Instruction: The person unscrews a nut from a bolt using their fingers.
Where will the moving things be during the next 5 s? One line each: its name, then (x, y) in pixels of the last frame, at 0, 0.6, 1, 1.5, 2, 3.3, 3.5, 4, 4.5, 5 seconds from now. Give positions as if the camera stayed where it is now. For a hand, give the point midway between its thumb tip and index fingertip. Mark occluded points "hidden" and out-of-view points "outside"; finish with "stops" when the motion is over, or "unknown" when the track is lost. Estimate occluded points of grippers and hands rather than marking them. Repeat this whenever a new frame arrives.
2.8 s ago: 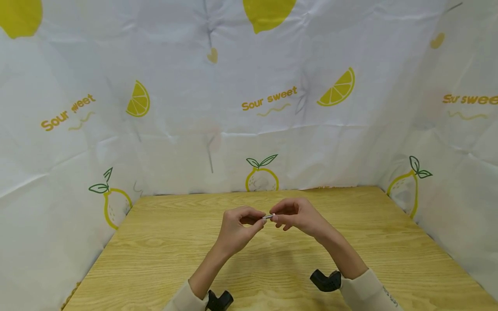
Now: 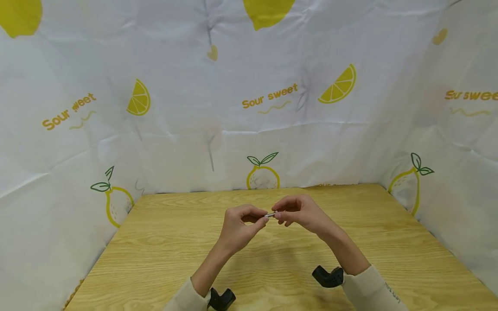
silver metal bolt: (269, 216) (269, 216) (270, 216) (270, 214) (270, 214) (271, 214) (270, 214) (267, 217) (259, 228) (258, 228)
small silver nut: (276, 214) (277, 214) (277, 213) (278, 213) (277, 212) (280, 211) (282, 208) (286, 205) (285, 205) (282, 213)
left hand: (274, 218) (274, 219) (274, 218) (275, 217) (274, 217) (275, 219) (274, 218) (272, 220) (265, 229) (262, 232)
right hand: (280, 214) (280, 216) (281, 216) (281, 216) (281, 213) (284, 212) (286, 210) (291, 205) (290, 205) (286, 216)

